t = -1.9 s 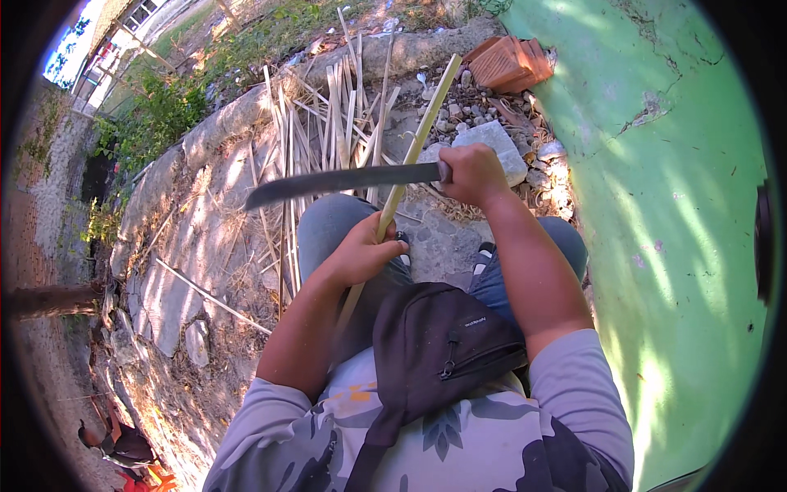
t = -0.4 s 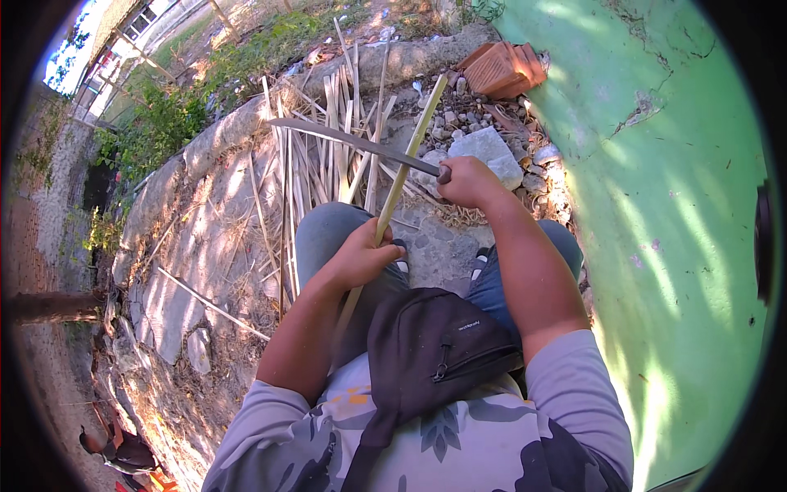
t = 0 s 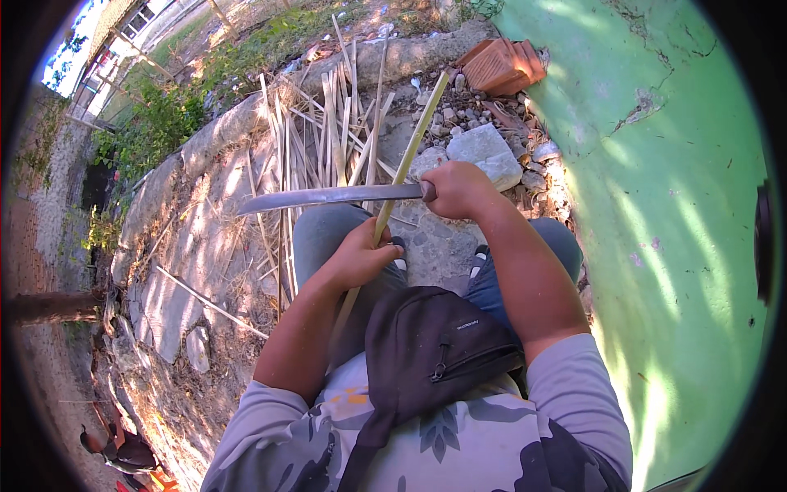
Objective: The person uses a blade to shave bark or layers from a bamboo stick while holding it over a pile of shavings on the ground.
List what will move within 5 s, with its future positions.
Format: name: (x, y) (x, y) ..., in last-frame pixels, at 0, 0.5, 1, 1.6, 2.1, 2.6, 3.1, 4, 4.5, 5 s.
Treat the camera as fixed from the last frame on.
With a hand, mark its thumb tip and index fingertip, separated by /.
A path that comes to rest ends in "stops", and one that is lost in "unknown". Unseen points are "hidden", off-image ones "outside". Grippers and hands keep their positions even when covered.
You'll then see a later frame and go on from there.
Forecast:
machete: (352, 193) (355, 171) (402, 110) (403, 109) (353, 186) (370, 134) (383, 118) (349, 179) (377, 124) (412, 107)
right hand: (432, 195)/(435, 191) (432, 192)/(433, 186) (451, 171)/(454, 167) (454, 171)/(456, 166) (432, 192)/(436, 188) (439, 184)/(440, 178) (443, 176)/(446, 172) (429, 193)/(431, 187) (435, 182)/(439, 176) (451, 173)/(454, 169)

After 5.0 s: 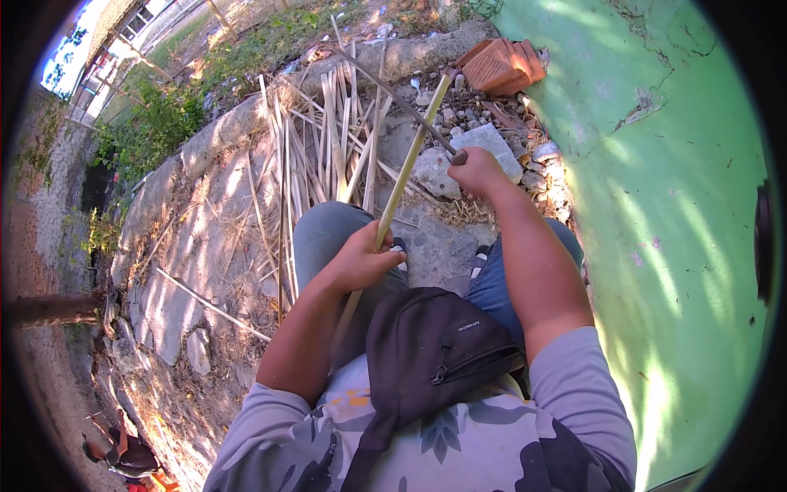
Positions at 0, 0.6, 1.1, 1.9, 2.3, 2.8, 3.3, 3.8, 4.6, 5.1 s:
machete: (408, 107) (356, 158) (352, 164) (362, 144) (357, 157) (354, 162) (388, 115) (370, 142) (391, 112) (353, 166)
right hand: (448, 173)/(451, 169) (432, 188)/(434, 183) (429, 195)/(430, 188) (430, 189)/(432, 183) (429, 188)/(432, 184) (430, 190)/(433, 185) (444, 172)/(446, 169) (439, 181)/(440, 177) (441, 176)/(442, 171) (428, 185)/(431, 183)

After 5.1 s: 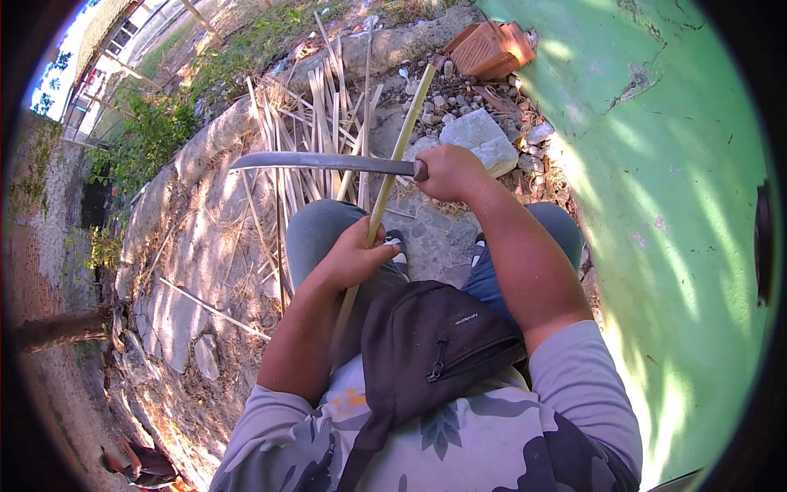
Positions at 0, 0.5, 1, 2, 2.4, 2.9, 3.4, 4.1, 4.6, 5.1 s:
machete: (344, 162) (365, 116) (361, 123) (338, 170) (382, 105) (364, 123) (342, 161) (350, 145) (370, 113) (382, 110)
right hand: (422, 176)/(425, 174) (427, 172)/(427, 166) (429, 170)/(430, 166) (418, 188)/(418, 182) (436, 164)/(433, 159) (431, 171)/(429, 165) (421, 182)/(422, 176) (425, 183)/(424, 175) (427, 173)/(425, 166) (436, 167)/(434, 162)

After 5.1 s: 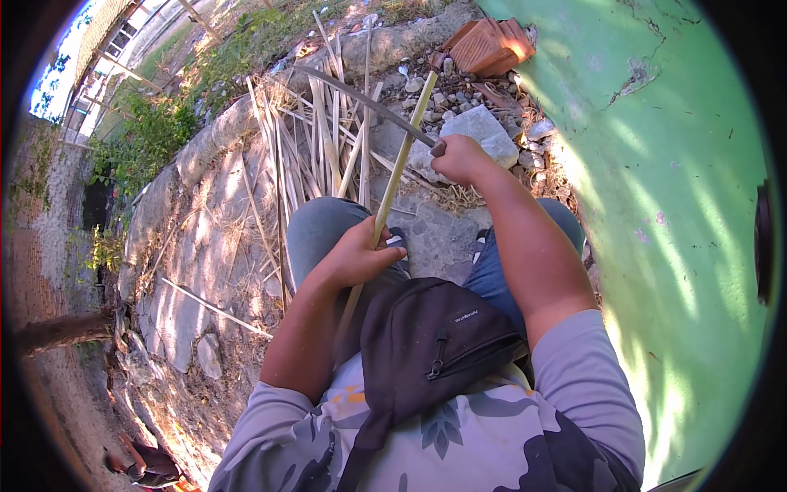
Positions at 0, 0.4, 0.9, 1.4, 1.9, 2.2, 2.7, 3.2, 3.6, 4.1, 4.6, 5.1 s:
machete: (379, 108) (354, 127) (342, 171) (331, 197) (333, 165) (380, 103) (341, 190) (336, 189) (389, 96) (365, 122) (358, 152) (358, 153)
left hand: (402, 252)/(384, 237) (401, 252)/(383, 239) (402, 256)/(384, 240) (397, 252)/(380, 238) (397, 252)/(380, 239) (401, 253)/(384, 239) (399, 254)/(382, 240) (398, 249)/(382, 239) (397, 246)/(389, 232) (384, 233)/(389, 213) (366, 210)/(390, 214) (380, 226)/(386, 227)
right hand: (433, 164)/(432, 159) (428, 168)/(429, 164) (423, 186)/(424, 177) (414, 196)/(413, 188) (414, 189)/(413, 182) (435, 163)/(436, 158) (425, 189)/(423, 181) (417, 190)/(417, 185) (445, 153)/(442, 147) (441, 158)/(439, 153) (443, 167)/(446, 164) (441, 168)/(443, 164)

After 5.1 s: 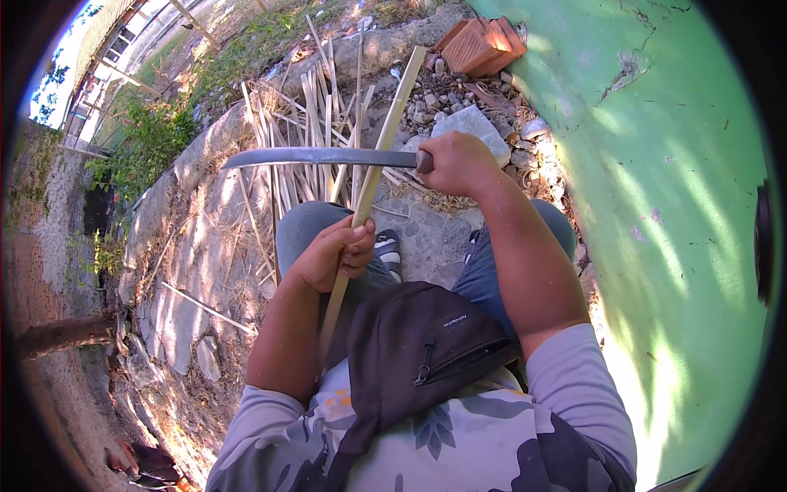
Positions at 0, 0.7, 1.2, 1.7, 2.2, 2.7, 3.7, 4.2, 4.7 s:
machete: (344, 156) (357, 124) (328, 179) (328, 174) (335, 144) (352, 120) (331, 144) (336, 148) (335, 193)
left hand: (364, 227)/(371, 229) (380, 235)/(374, 230) (379, 233)/(375, 227) (374, 233)/(371, 226) (369, 232)/(369, 224) (373, 242)/(373, 227) stops
right hand: (428, 169)/(430, 165) (419, 169)/(423, 166) (407, 186)/(411, 184) (406, 186)/(411, 184) (408, 178)/(413, 172) (412, 172)/(418, 168) (407, 187)/(412, 187) (415, 179)/(420, 173) (411, 187)/(413, 180)

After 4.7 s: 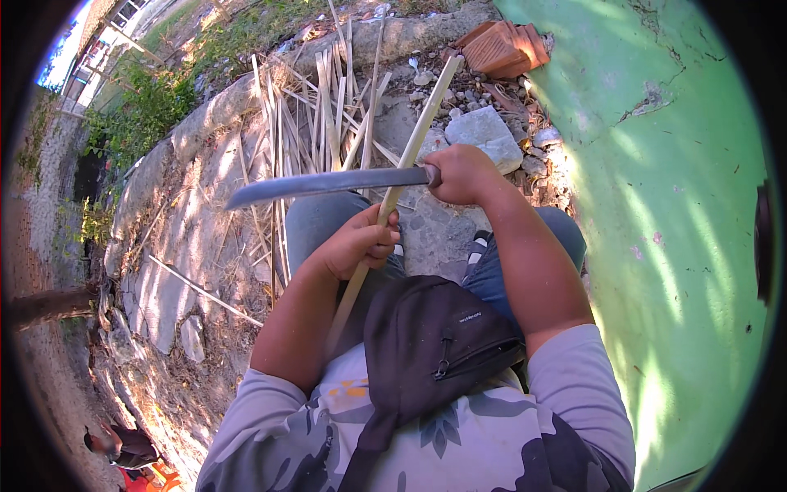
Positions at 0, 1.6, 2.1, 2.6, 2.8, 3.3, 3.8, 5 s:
machete: (352, 180) (491, 55) (483, 46) (482, 57) (488, 63) (485, 64) (475, 63) (462, 44)
yellow-green bamboo strip: (385, 210) (411, 208) (407, 203) (401, 204) (407, 203) (407, 202) (400, 207) (393, 208)
left hand: (392, 236)/(391, 221) (355, 256)/(323, 187) unknown
right hand: (432, 182)/(434, 175) (460, 126)/(457, 125) (454, 124)/(448, 124) (449, 118)/(443, 118) (457, 120)/(451, 120) (456, 120)/(448, 120) (451, 122)/(443, 122) (448, 128)/(440, 127)

